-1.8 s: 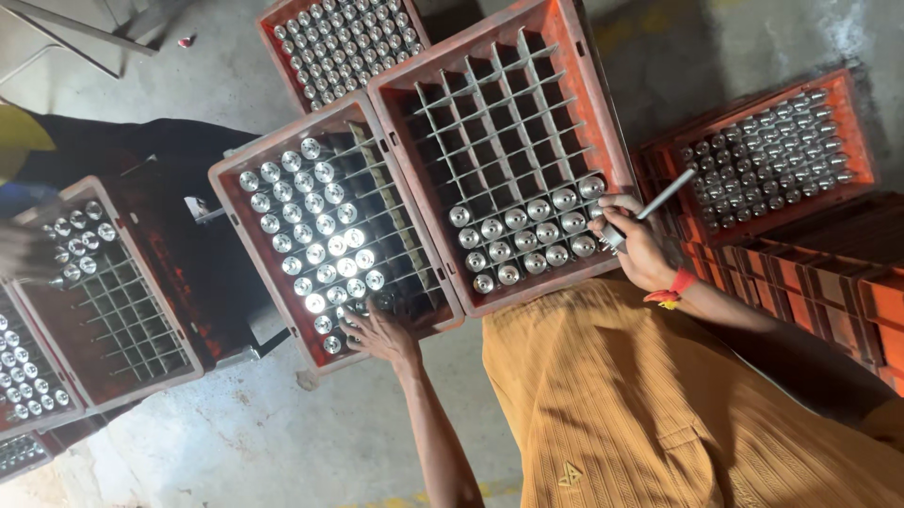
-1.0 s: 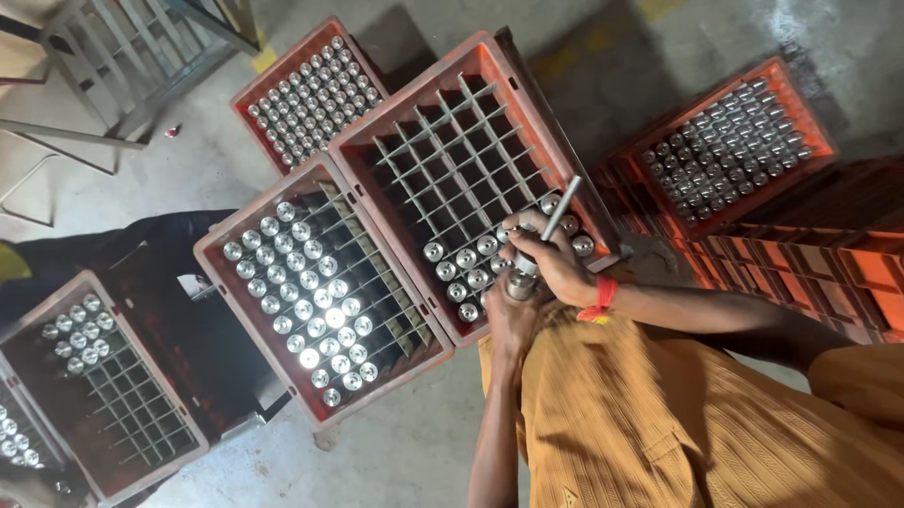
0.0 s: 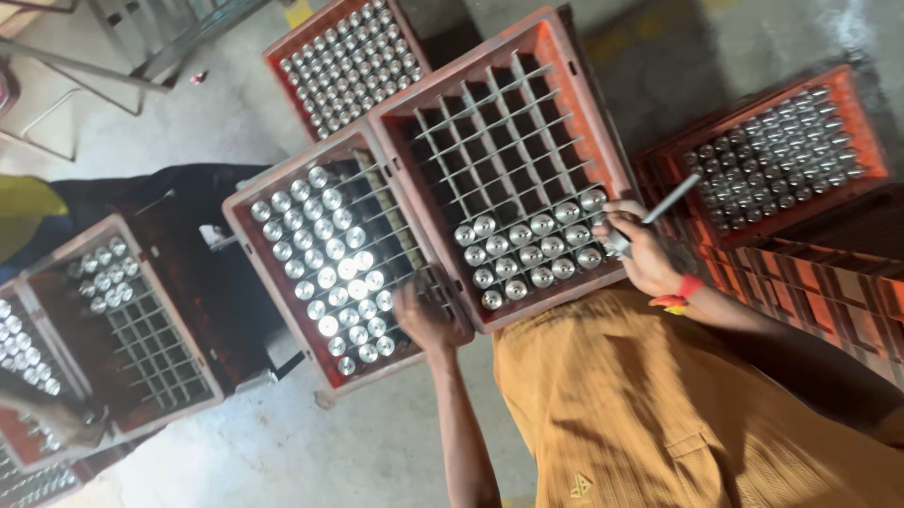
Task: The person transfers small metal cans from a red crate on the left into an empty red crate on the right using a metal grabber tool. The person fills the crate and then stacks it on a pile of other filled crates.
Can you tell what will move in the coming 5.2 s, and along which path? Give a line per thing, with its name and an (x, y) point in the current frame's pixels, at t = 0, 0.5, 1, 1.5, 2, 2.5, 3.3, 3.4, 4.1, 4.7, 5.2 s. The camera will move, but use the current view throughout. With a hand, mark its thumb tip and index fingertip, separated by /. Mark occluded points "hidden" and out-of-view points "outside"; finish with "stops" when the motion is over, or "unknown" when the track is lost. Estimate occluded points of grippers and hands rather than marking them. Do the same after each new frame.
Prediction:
metal tool with rod handle: (648, 217) (648, 233) (583, 222) (627, 187) (636, 220) (650, 236) (589, 232) (596, 218) (674, 176) (674, 212) (592, 221)
small silver metal can: (386, 301) (369, 328) (553, 274) (519, 245) (510, 214) stops
small silver metal can: (374, 281) (374, 281) (374, 281) (374, 281) (374, 281) (371, 302) (561, 280) (565, 276) (532, 208) stops
small silver metal can: (363, 261) (363, 261) (363, 261) (363, 261) (363, 261) (363, 261) (363, 261) (363, 261) (363, 261) (364, 263) (520, 263)
left hand: (440, 293)/(420, 278) (380, 321)/(355, 315) (567, 284)/(555, 268) (536, 260)/(507, 238) (438, 283)/(432, 263) (385, 305)/(359, 302) (577, 291)/(551, 265) (585, 284)/(566, 260) (524, 241)/(537, 203) (376, 265)/(350, 264) (533, 263)/(521, 253)
right hand: (613, 218)/(610, 211) (611, 232)/(607, 226) (551, 226)/(546, 222) (590, 185)/(586, 177) (604, 221)/(601, 215) (612, 240)/(607, 236) (552, 238)/(544, 235) (561, 229)/(554, 225) (634, 175)/(633, 167) (639, 212)/(632, 206) (558, 225)/(551, 218)

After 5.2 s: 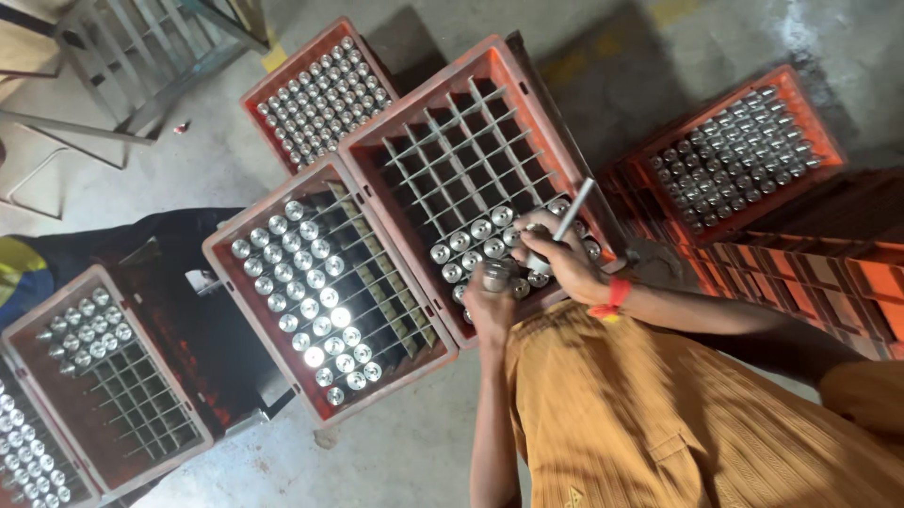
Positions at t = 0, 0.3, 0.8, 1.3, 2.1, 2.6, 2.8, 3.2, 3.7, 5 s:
metal tool with rod handle: (561, 230) (559, 246) (633, 182) (637, 220) (565, 228) (645, 173) (647, 183) (662, 202) (626, 237) (614, 215)
small silver metal can: (496, 277) (535, 282) (523, 206) stops
small silver metal can: (333, 265) (333, 265) (333, 265) (334, 268) (537, 274) (541, 206) (548, 191) stops
small silver metal can: (321, 248) (321, 248) (321, 248) (321, 248) (321, 248) (321, 248) (321, 248) (321, 249) (343, 291) (428, 236)
left hand: (512, 276)/(499, 268) (550, 291)/(537, 275) (509, 250)/(526, 205) (346, 256)/(324, 258) (555, 289)/(542, 274) (548, 231)/(529, 205) (543, 224)/(550, 189) (339, 240)/(300, 242) (371, 281)/(351, 270) (390, 239)/(382, 229)
right hand: (529, 237)/(522, 231) (520, 254)/(514, 251) (599, 181)/(597, 174) (605, 222)/(601, 216) (532, 231)/(529, 226) (607, 167)/(605, 159) (613, 180)/(611, 172) (626, 200)/(620, 192) (591, 237)/(588, 232) (580, 217)/(578, 211)

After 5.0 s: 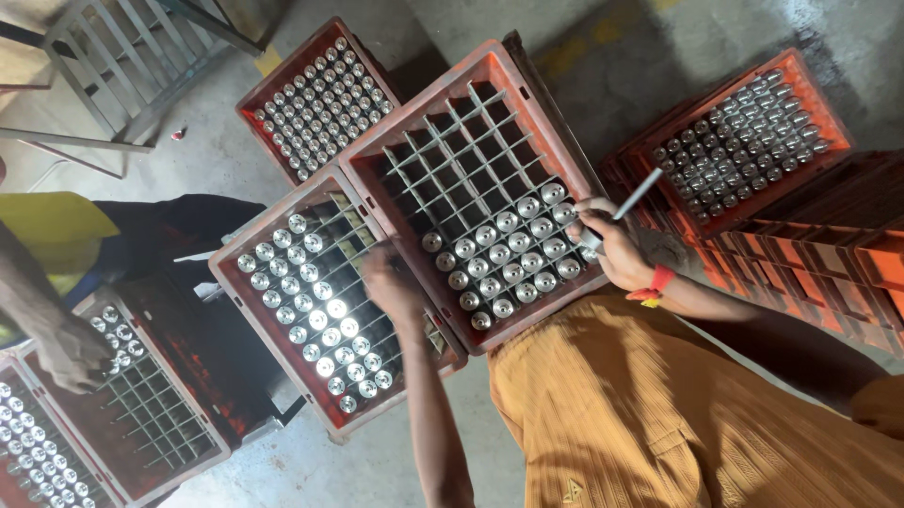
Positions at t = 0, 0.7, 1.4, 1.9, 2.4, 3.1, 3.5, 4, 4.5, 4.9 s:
metal tool with rod handle: (619, 213) (623, 238) (569, 229) (618, 212) (635, 228) (559, 232) (578, 225) (634, 206) (611, 226) (594, 235)
small silver metal can: (312, 243) (350, 288) (541, 287) (452, 228) stops
small silver metal can: (297, 223) (297, 223) (297, 223) (297, 223) (301, 222) (528, 284) (541, 283) (471, 214) stops
small silver metal can: (373, 361) (373, 361) (373, 361) (373, 361) (373, 361) (373, 361) (373, 361) (373, 361) (371, 361) (410, 318)
left hand: (394, 245)/(386, 235) (369, 271)/(366, 266) (563, 300)/(548, 280) (428, 240)/(422, 223) (308, 207)/(274, 209) (539, 289)/(526, 273) (565, 293)/(544, 273) (466, 271)/(459, 245) (387, 357)/(360, 358) (442, 305)/(445, 302)
right hand: (584, 216)/(581, 210) (590, 244)/(586, 238) (537, 238)/(533, 232) (584, 213)/(582, 207) (603, 231)/(600, 223) (526, 241)/(522, 233) (546, 229)/(542, 224) (597, 207)/(596, 200) (581, 234)/(577, 227) (561, 246)/(554, 240)

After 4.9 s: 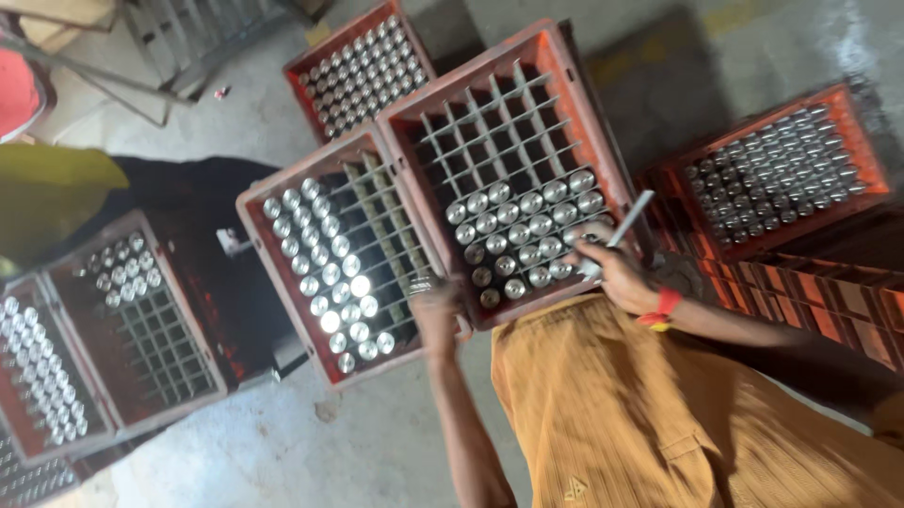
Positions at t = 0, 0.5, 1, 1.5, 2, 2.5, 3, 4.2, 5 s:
metal tool with rod handle: (616, 237) (605, 246) (705, 170) (704, 221) (651, 231) (650, 232) (611, 252) (727, 200) (680, 238)
small silver metal can: (422, 288) (574, 282) (521, 185) stops
small silver metal can: (386, 343) (386, 343) (386, 343) (384, 344) (384, 344) (395, 303) (571, 289) (544, 168) (544, 168)
small silver metal can: (359, 332) (359, 332) (359, 332) (359, 332) (359, 332) (359, 332) (359, 332) (359, 332) (341, 349)
left hand: (454, 284)/(458, 282) (590, 300)/(576, 281) (504, 225)/(524, 173) (407, 344)/(374, 337) (393, 338)/(371, 336) (424, 290)/(417, 292) (592, 303)/(578, 287) (447, 313)/(431, 295) (347, 361)/(329, 341)
right hand: (581, 244)/(575, 237) (565, 249)/(558, 244) (667, 166)/(666, 157) (666, 216)/(664, 210) (616, 232)/(612, 227) (615, 233)/(614, 231) (566, 253)/(560, 247) (686, 196)/(684, 186) (641, 236)/(635, 228)

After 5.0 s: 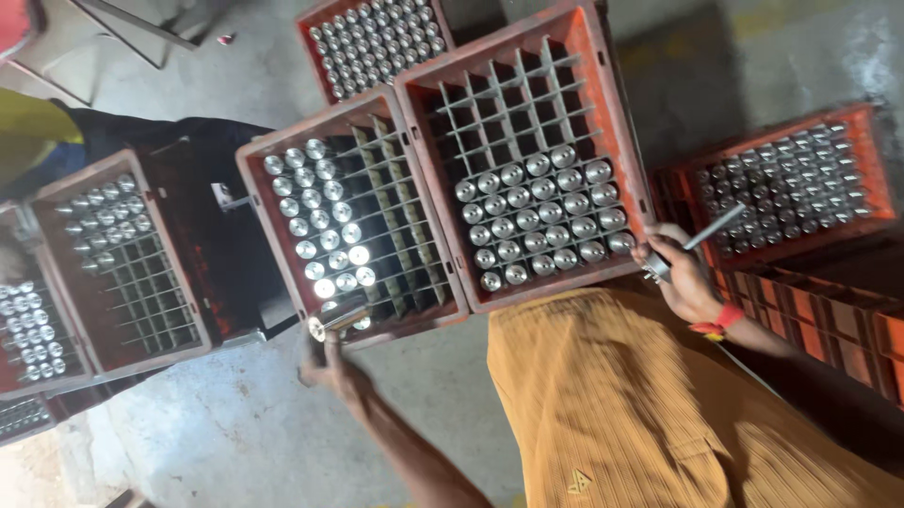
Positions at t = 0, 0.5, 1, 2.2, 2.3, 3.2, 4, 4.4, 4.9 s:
metal tool with rod handle: (689, 244) (607, 214) (633, 230) (686, 213) (673, 219) (604, 229) (696, 200) (695, 196) (664, 227)
small silver metal can: (336, 317) (565, 266) (590, 265) (591, 145) stops
small silver metal can: (362, 322) (362, 322) (362, 322) (356, 319) (355, 323) (568, 266) (458, 167) stops
small silver metal can: (339, 331) (339, 331) (339, 331) (339, 331) (339, 331) (339, 331) (339, 331) (338, 329) (316, 343)
left hand: (341, 331)/(324, 309) (579, 280)/(569, 267) (609, 286)/(593, 259) (369, 310)/(351, 318) (372, 316)/(349, 321) (585, 285)/(571, 263) (446, 215)/(442, 202) (337, 317)/(318, 320) (347, 330)/(320, 317)
right hand: (650, 238)/(645, 229) (570, 217)/(565, 210) (586, 233)/(581, 227) (648, 209)/(645, 203) (636, 216)/(633, 211) (563, 228)/(557, 218) (660, 196)/(658, 188) (655, 195)/(652, 188) (627, 227)/(621, 222)

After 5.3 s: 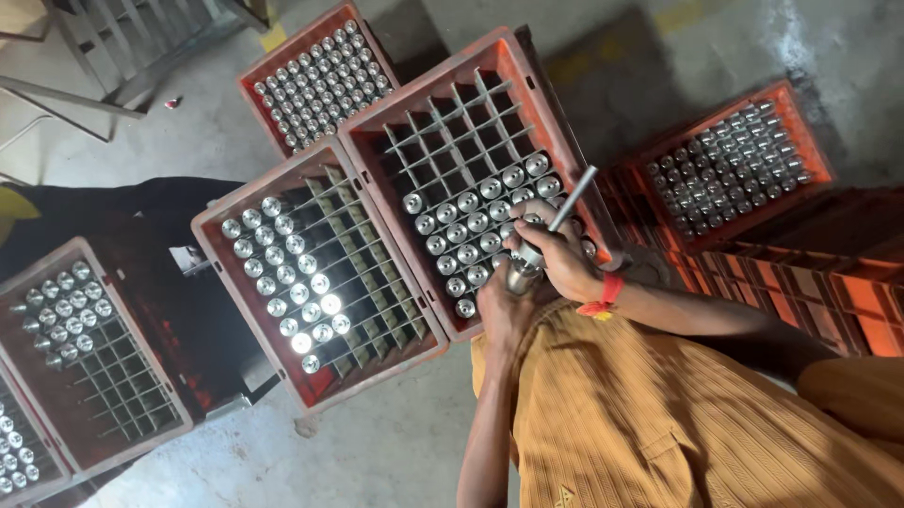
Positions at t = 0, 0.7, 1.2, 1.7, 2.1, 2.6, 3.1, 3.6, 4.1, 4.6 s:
metal tool with rod handle: (555, 223) (633, 179) (655, 215) (633, 217) (567, 221) (562, 231) (590, 206) (635, 185) (639, 204) (582, 235)
small silver metal can: (520, 277) (410, 186) (398, 192) stops
small silver metal can: (311, 364) (311, 364) (311, 364) (305, 378) (464, 269) (540, 287) (541, 265) (386, 172) (389, 160) (389, 160)
small silver metal can: (340, 323) (340, 323) (340, 323) (340, 323) (340, 323) (340, 323) (340, 323) (340, 323) (341, 323) (395, 301)
left hand: (535, 281)/(518, 268) (414, 210)/(400, 171) (370, 330)/(351, 313) (313, 376)/(288, 382) (490, 260)/(474, 263) (563, 302)/(556, 287) (562, 278)/(542, 259) (390, 178)/(386, 160) (353, 321)/(330, 315) (424, 289)/(424, 293)
right hand: (523, 228)/(518, 220) (597, 176)/(593, 170) (618, 214)/(614, 209) (598, 220)/(592, 217) (533, 229)/(527, 222) (532, 248)/(526, 241) (557, 212)/(558, 185) (597, 187)/(595, 178) (605, 205)/(601, 202) (551, 244)/(547, 236)

